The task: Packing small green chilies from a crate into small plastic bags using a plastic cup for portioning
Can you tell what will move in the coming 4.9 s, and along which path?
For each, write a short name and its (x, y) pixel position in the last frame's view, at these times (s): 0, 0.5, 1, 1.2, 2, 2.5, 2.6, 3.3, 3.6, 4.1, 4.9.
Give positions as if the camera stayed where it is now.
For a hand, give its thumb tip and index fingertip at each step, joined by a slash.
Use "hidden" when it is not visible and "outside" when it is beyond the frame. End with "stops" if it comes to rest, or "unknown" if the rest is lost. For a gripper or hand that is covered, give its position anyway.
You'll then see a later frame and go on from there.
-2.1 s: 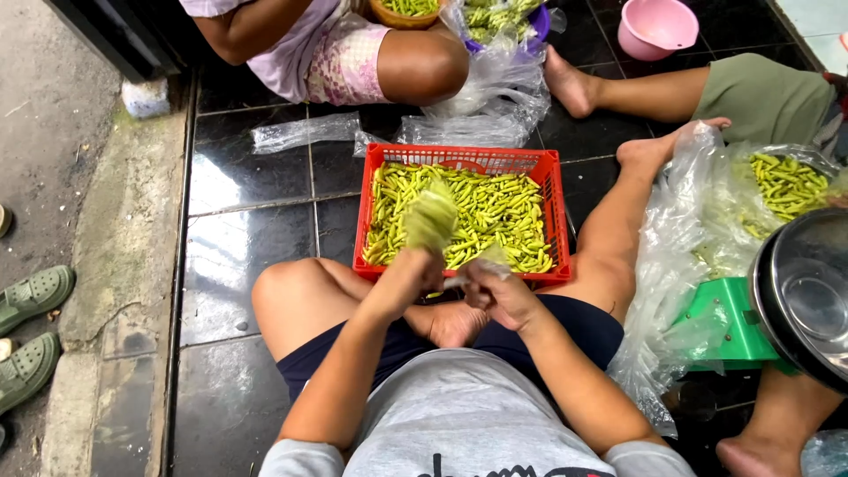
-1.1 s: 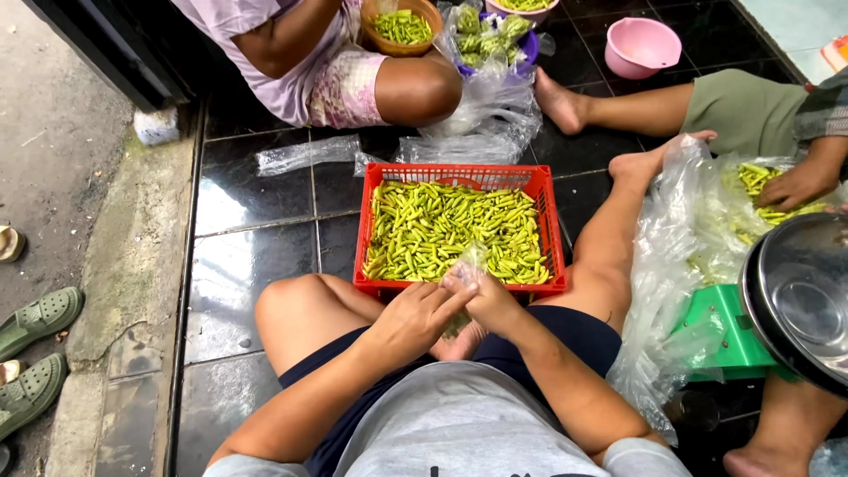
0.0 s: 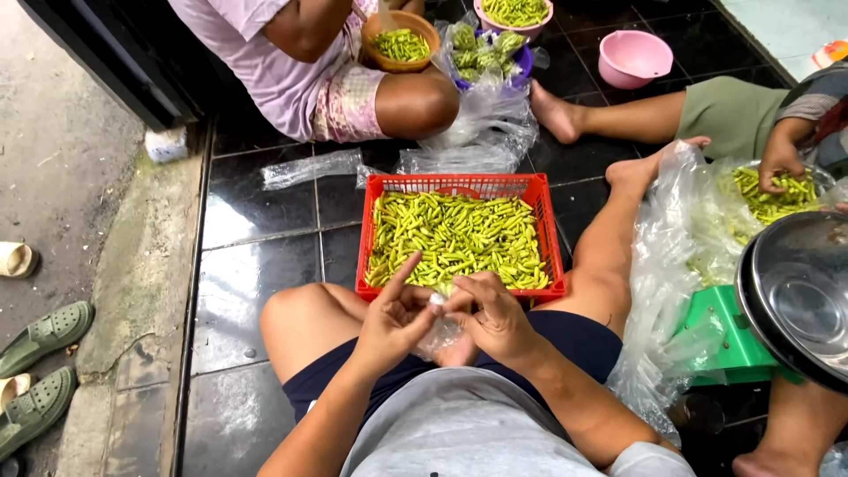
small filled bag of green chilies: (441, 315) (452, 312) (459, 314) (453, 323) (481, 229) hidden hidden hidden hidden hidden hidden
clear plastic bag with rolled rim: hidden hidden hidden hidden hidden hidden hidden (648, 262) (541, 258) (514, 260) (442, 277)
empty clear plastic sleeve bag: hidden hidden hidden hidden hidden hidden hidden hidden (565, 304) (566, 292) (579, 286)
left hand: (440, 311)/(417, 249) (453, 304)/(458, 283) (458, 301)/(458, 281) (454, 299)/(446, 275) (419, 292)/(410, 269) (407, 306)/(408, 290) (407, 308)/(407, 293) (416, 311)/(418, 296) (466, 306)/(454, 267) (449, 304)/(448, 301) (462, 303)/(448, 294)
right hand: (449, 311)/(450, 276) (454, 297)/(459, 294) (458, 297)/(469, 296) (465, 330)/(460, 290) (491, 238)/(480, 230) (581, 240)/(598, 227) (622, 269)/(650, 263) (631, 263)/(640, 254) (557, 283)/(585, 233) (575, 247)/(609, 199) (483, 275)/(478, 276)

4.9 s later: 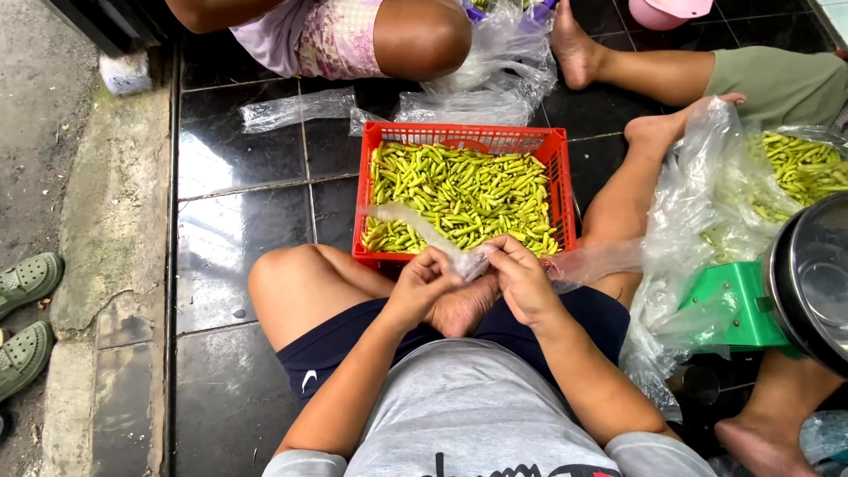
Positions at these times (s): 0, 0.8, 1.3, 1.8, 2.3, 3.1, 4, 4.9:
clear plastic bag with rolled rim: (444, 248) (459, 237) (464, 261) (451, 258) (454, 261) (460, 269) (401, 187) (388, 190)
left hand: (465, 277)/(449, 267) (457, 277)/(447, 267) (457, 281)/(450, 270) (443, 276)/(441, 258) (441, 278)/(444, 270) (457, 270)/(455, 259) (423, 197)/(396, 168) (410, 188)/(381, 172)
right hand: (488, 248)/(483, 248) (470, 269)/(468, 271) (465, 278)/(466, 269) (470, 269)/(474, 266) (473, 263)/(472, 255) (472, 274)/(468, 253) (436, 296)/(425, 289) (421, 306)/(412, 302)

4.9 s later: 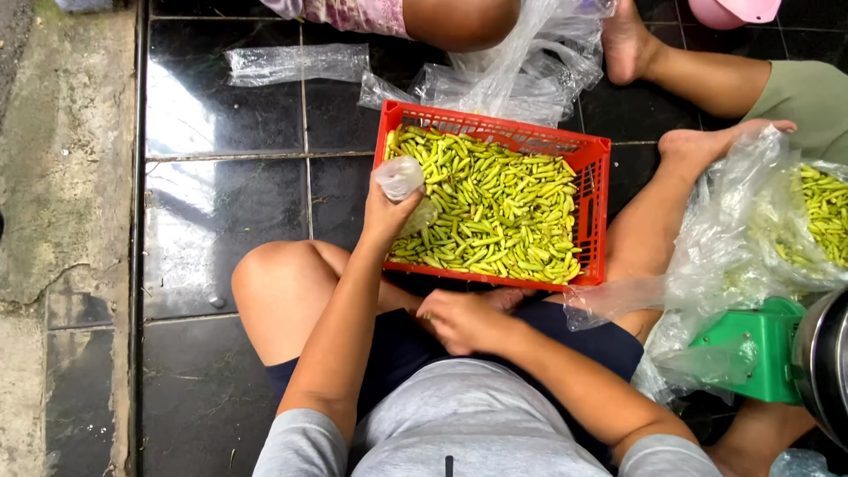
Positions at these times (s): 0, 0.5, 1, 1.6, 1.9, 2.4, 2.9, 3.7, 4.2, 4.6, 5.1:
clear plastic bag with rolled rim: (401, 183) (419, 192) (460, 211) (460, 210) (458, 211) (460, 214) (457, 210) (453, 215) (450, 208) (459, 205) (451, 206)
handful of green chilies: hidden hidden hidden (507, 189) (484, 201) (472, 201) (464, 193) (457, 210) hidden hidden hidden
left hand: (428, 185)/(395, 160) (446, 208)/(414, 172) (483, 238)/(458, 185) (481, 227)/(455, 186) (479, 229)/(454, 186) (480, 232)/(455, 189) (480, 229)/(452, 185) (478, 225)/(446, 176) (470, 222)/(433, 173) (476, 229)/(454, 172) (475, 227)/(457, 186)
right hand: (427, 320)/(417, 314) (475, 213)/(493, 187) (472, 236)/(477, 208) (500, 202)/(494, 182) (491, 221)/(476, 205) (491, 212)/(466, 198) (484, 200)/(458, 193) (463, 204)/(438, 198) (469, 203)/(466, 187) (477, 203)/(465, 199) (479, 188)/(458, 179)

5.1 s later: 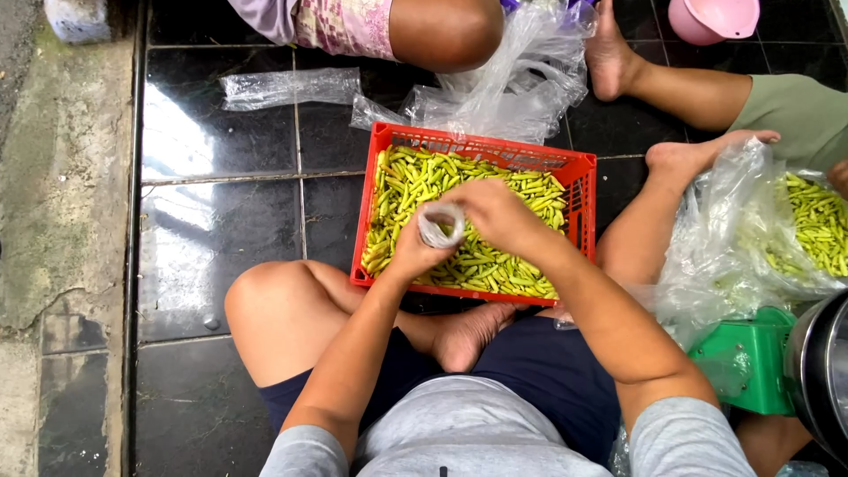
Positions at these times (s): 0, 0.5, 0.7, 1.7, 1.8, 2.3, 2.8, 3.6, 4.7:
handful of green chilies: hidden hidden (461, 238) (451, 212) (449, 213) (445, 214) (442, 215) hidden hidden
left hand: (465, 246)/(445, 206) (460, 233)/(433, 198) (459, 232)/(431, 198) (460, 240)/(435, 203) (460, 240)/(436, 202) (463, 239)/(438, 201) (460, 239)/(432, 201) (451, 229)/(429, 197) (421, 224)/(420, 209)
right hand: (466, 208)/(445, 200) (451, 254)/(457, 226) (454, 258)/(456, 234) (454, 220)/(439, 201) (453, 223)/(437, 202) (451, 222)/(441, 205) (442, 198)/(433, 194) (462, 201)/(459, 193) (425, 251)/(428, 247)

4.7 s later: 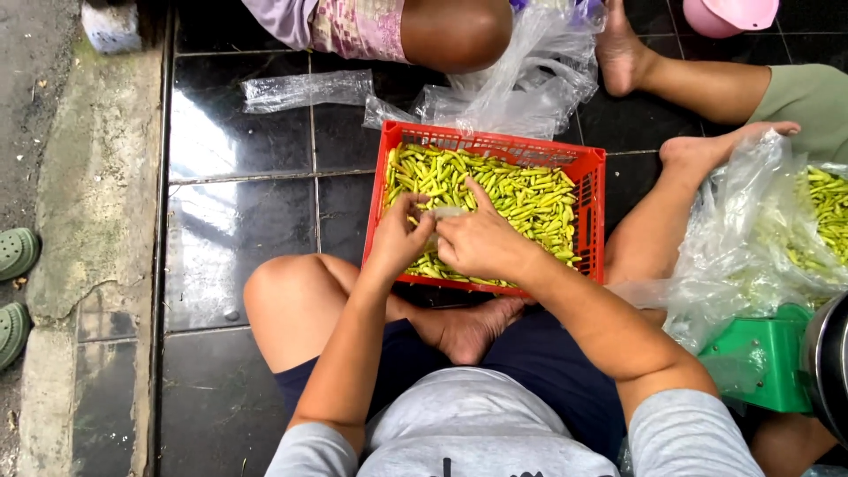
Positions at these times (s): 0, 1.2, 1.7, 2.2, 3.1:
handful of green chilies: hidden hidden (498, 213) (441, 218) (426, 226)
left hand: (432, 220)/(430, 206) (430, 233)/(433, 227) (427, 227)/(416, 210) (423, 227)/(413, 207) (418, 232)/(408, 211)
right hand: (435, 246)/(438, 243) (465, 258)/(468, 238) (484, 218)/(476, 199) (450, 227)/(430, 204) (435, 229)/(396, 213)

